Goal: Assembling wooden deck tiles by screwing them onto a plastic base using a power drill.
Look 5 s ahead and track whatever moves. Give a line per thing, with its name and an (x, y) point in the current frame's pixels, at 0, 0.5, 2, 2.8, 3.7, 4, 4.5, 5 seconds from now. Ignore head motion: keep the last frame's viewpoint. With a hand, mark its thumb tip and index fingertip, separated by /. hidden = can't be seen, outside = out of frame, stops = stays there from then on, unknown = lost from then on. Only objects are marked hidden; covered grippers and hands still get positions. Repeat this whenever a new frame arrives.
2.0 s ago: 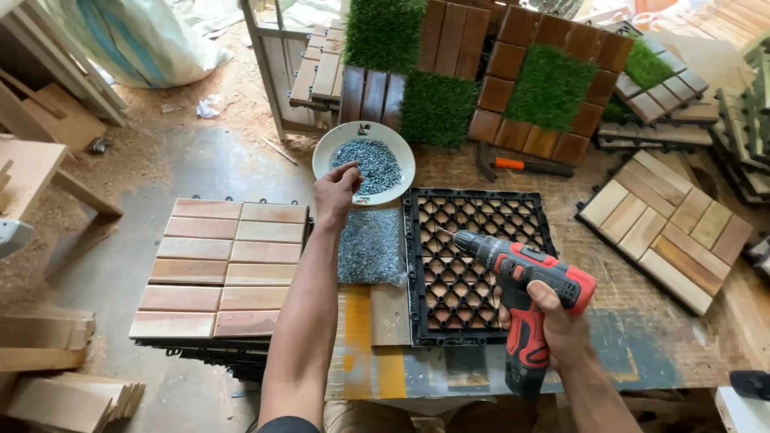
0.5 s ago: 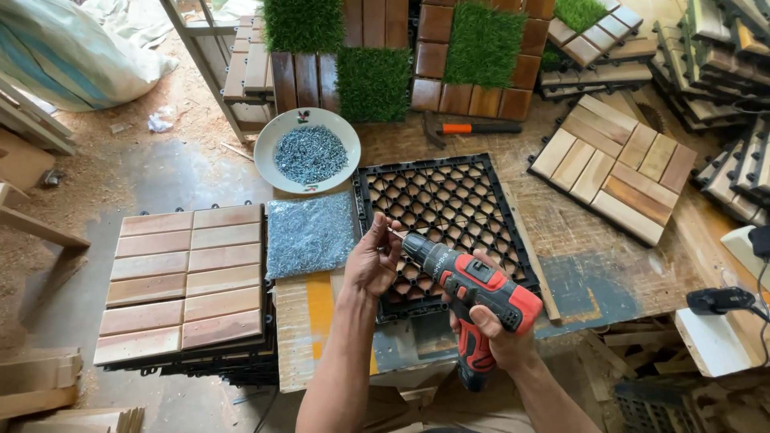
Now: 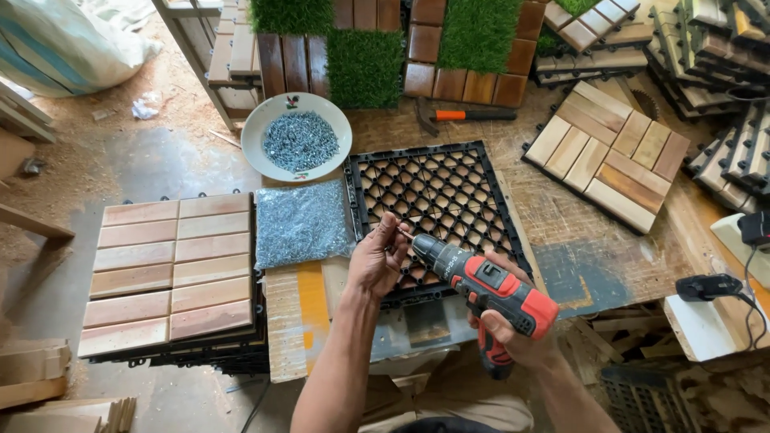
red and black cordless drill: (496, 292) (542, 283) (565, 275) (555, 276) (550, 276) (545, 275) (534, 261) (530, 258)
small metal screw: (398, 229) (425, 245) (448, 262) (444, 265) (442, 263) (442, 267) hidden hidden
left hand: (389, 216)/(396, 221) (398, 229)/(404, 224) (448, 267)/(449, 254) (444, 269)/(444, 260) (446, 267)/(441, 262) (442, 270)/(438, 263) (441, 269)/(442, 237) (392, 244)/(400, 231)
right hand: (484, 312)/(491, 255) (522, 303)/(517, 248) (550, 286)/(536, 281) (540, 288)/(528, 282) (536, 287)/(525, 259) (531, 286)/(519, 247) (505, 281)/(492, 243) (500, 278)/(488, 247)

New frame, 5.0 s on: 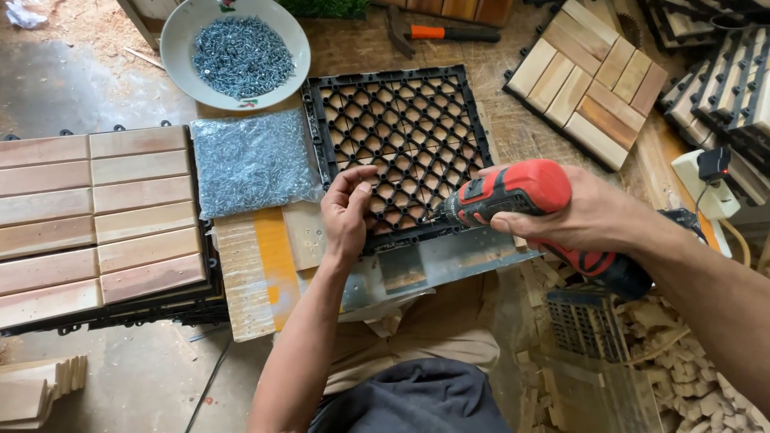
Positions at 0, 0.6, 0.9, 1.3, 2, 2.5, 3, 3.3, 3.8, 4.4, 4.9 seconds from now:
red and black cordless drill: (527, 198) (502, 192) (494, 191) (501, 205) (473, 222) (472, 231) (484, 232) (487, 238) (501, 226) (462, 206) (424, 207)
small metal screw: hidden hidden hidden hidden hidden (340, 202) (344, 204) (348, 210) (375, 223) (356, 235) hidden
left hand: (365, 184)/(374, 169) (338, 200)/(334, 161) (332, 193)/(328, 166) (327, 202)/(323, 177) (326, 197)/(330, 201) (324, 197)/(325, 197) (335, 204)/(336, 195) (335, 210)/(341, 201) (365, 222)/(373, 218) (362, 244)/(337, 216) (362, 244)/(337, 216)
right hand: (495, 222)/(477, 186) (466, 218)/(466, 194) (464, 216)/(475, 202) (470, 241)/(449, 183) (454, 239)/(439, 231) (454, 256)/(435, 228) (462, 258)/(446, 195) (465, 260)/(441, 217) (483, 259)/(464, 194) (437, 238)/(423, 198) (406, 247)/(386, 205)

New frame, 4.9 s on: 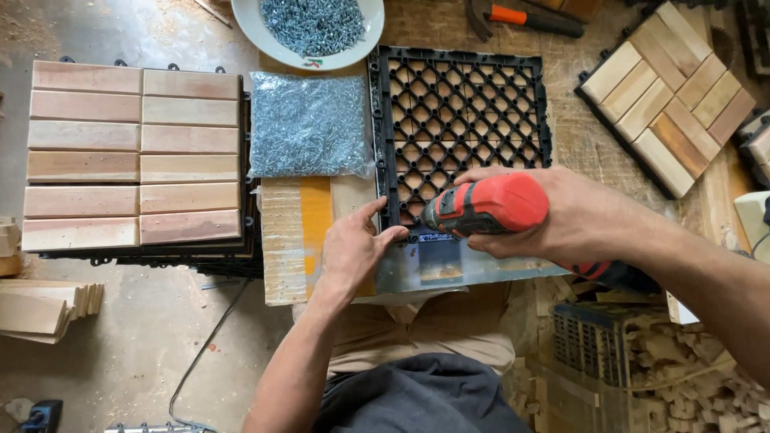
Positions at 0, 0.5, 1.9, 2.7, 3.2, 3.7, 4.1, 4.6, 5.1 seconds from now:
red and black cordless drill: (499, 208) (490, 217) (530, 245) (554, 218) (522, 169) (500, 160) (487, 140) (463, 132) (470, 138)
small metal screw: hidden hidden (387, 175) (420, 170) (405, 178) (392, 174) hidden hidden hidden
left hand: (407, 231)/(383, 197) (410, 230)/(386, 193) (382, 162)/(380, 144) (364, 157)/(346, 139) (420, 216)/(392, 151) (416, 214)/(392, 148) (417, 213)/(391, 149) (419, 212)/(392, 150) (396, 152)/(372, 99)
right hand: (475, 248)/(454, 198) (485, 254)/(438, 193) (502, 273)/(509, 196) (516, 243)/(522, 168) (477, 190)/(474, 149) (465, 186)/(448, 150) (447, 174)/(436, 148) (426, 173)/(433, 136) (445, 191)/(432, 139)

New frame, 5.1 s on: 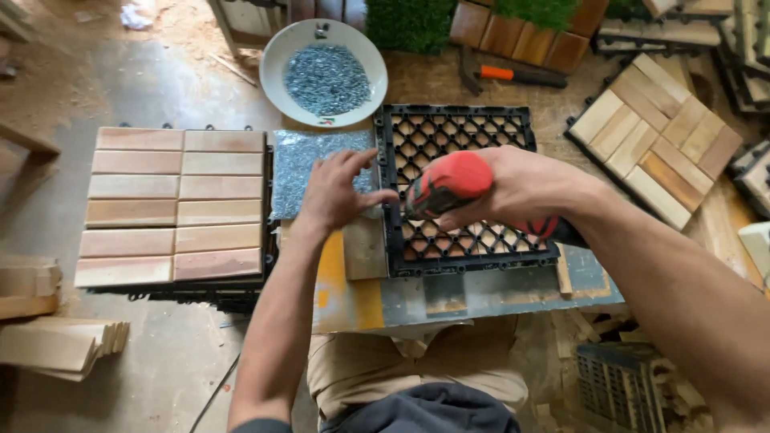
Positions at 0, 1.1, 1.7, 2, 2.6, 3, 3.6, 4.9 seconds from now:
red and black cordless drill: (455, 186) (526, 192) (523, 201) (526, 206) (531, 214) (531, 218) (517, 235) (453, 153)
small metal screw: hidden (398, 174) (399, 184) (405, 189) (401, 191) (400, 185) (402, 191) hidden
left hand: (399, 196)/(377, 151) (395, 179)/(393, 168) (392, 187)/(393, 176) (398, 192)/(401, 184) (397, 193)/(396, 186) (389, 186)/(395, 185) (391, 185)/(400, 189) (349, 113)/(337, 102)
right hand: (433, 231)/(424, 187) (497, 212)/(492, 183) (493, 219)/(489, 217) (496, 224)/(494, 234) (504, 230)/(500, 239) (503, 232)/(495, 231) (490, 270)/(486, 201) (447, 196)/(439, 180)

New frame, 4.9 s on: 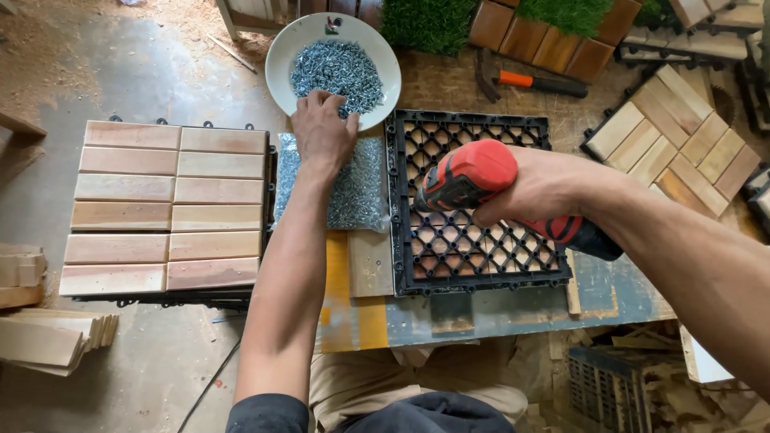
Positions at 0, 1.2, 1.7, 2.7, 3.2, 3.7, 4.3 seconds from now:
red and black cordless drill: (475, 178) (540, 239) (532, 243) (495, 153) (458, 129) (468, 133) (551, 186)
left hand: (356, 116)/(344, 104) (391, 161)/(396, 166) (398, 169)/(409, 178) (428, 215)/(399, 149) (372, 140)/(367, 115) (333, 102)/(320, 99) (374, 130)/(366, 123)
right hand: (469, 226)/(458, 204) (513, 250)/(504, 245) (504, 264)/(520, 200) (447, 167)/(459, 149) (417, 162)/(449, 163) (429, 167)/(457, 166) (511, 195)/(508, 210)

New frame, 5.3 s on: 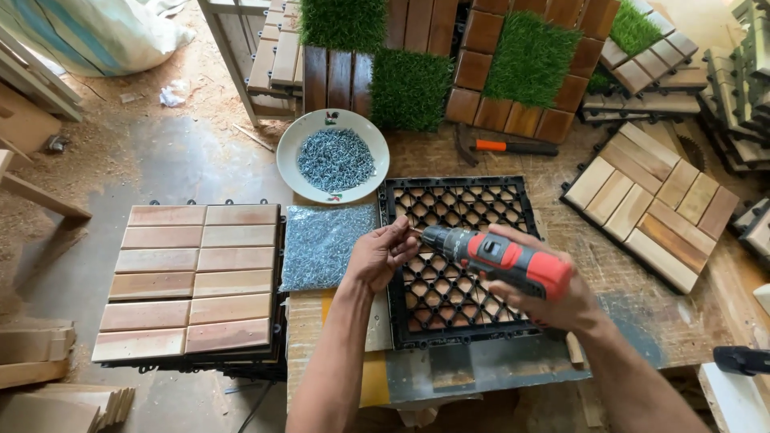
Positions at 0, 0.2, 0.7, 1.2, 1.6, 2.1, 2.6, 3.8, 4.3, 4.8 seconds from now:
red and black cordless drill: (511, 265) (513, 210) (455, 163) (413, 147) (413, 156) (426, 152) (421, 151) (526, 218) (520, 150) (472, 135)
left hand: (402, 216)/(406, 228) (394, 196)/(381, 188) (415, 228)/(384, 183) (413, 228)/(383, 183) (413, 230)/(385, 184) (357, 165)/(353, 163) (352, 160)/(349, 159) (416, 178)/(424, 189) (439, 215)/(404, 179) (439, 215)/(404, 178)
right hand: (488, 290)/(492, 230) (485, 222)/(484, 211) (416, 183)/(422, 165) (371, 183)/(403, 169) (379, 190)/(403, 172) (392, 183)/(411, 167) (401, 189)/(412, 168) (501, 239)/(508, 192) (492, 166)/(497, 154) (444, 155)/(455, 151)

